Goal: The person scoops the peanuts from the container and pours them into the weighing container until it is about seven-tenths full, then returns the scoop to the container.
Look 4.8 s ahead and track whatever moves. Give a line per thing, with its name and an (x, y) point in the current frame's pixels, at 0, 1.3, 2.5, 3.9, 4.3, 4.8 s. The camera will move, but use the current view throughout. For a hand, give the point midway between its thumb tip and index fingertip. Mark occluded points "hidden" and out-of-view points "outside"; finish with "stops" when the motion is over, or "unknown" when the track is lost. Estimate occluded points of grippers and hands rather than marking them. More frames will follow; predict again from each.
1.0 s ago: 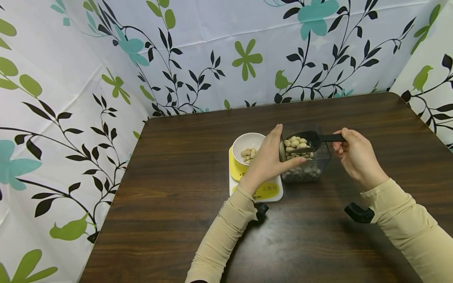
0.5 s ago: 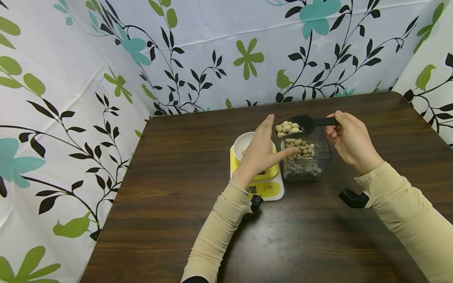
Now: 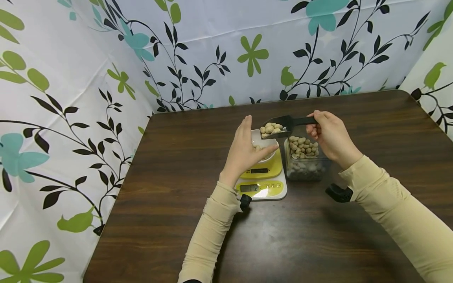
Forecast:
black plastic scoop: (286, 125) (278, 130) (308, 111) (319, 137) stops
right hand: (307, 113) (290, 118) (330, 99) (323, 127) (324, 129) (330, 119)

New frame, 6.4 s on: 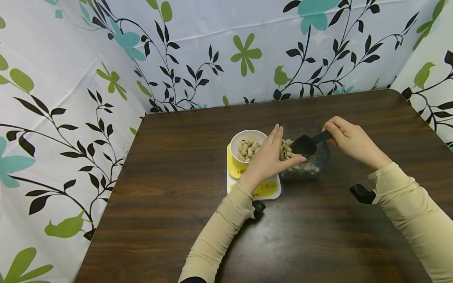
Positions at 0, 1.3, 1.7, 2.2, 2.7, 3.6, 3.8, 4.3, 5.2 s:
right hand: (320, 129) (321, 133) (324, 132) (322, 130) (327, 130) (328, 132) (328, 134) (331, 134) (334, 132)

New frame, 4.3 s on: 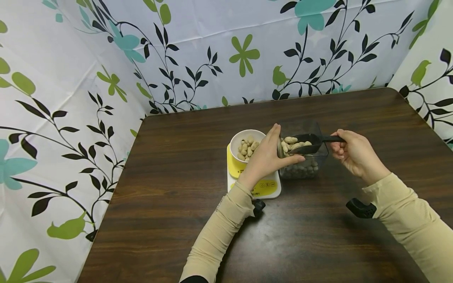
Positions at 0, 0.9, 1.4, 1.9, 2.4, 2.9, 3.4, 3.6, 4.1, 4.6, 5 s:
black plastic scoop: (311, 141) (313, 139) (313, 139) (310, 132) (296, 122) (280, 123) (272, 128) (270, 129) (271, 128) (271, 129) (275, 123)
right hand: (329, 132) (332, 130) (331, 130) (329, 122) (314, 112) (297, 109) (285, 112) (282, 113) (284, 113) (285, 114) (292, 108)

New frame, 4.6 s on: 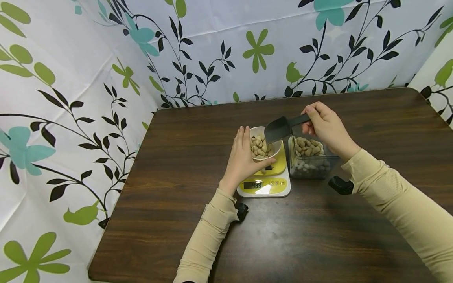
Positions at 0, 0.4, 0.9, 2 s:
black plastic scoop: (285, 127) (289, 121) (315, 110) hidden
right hand: (300, 111) (308, 106) (340, 96) unknown

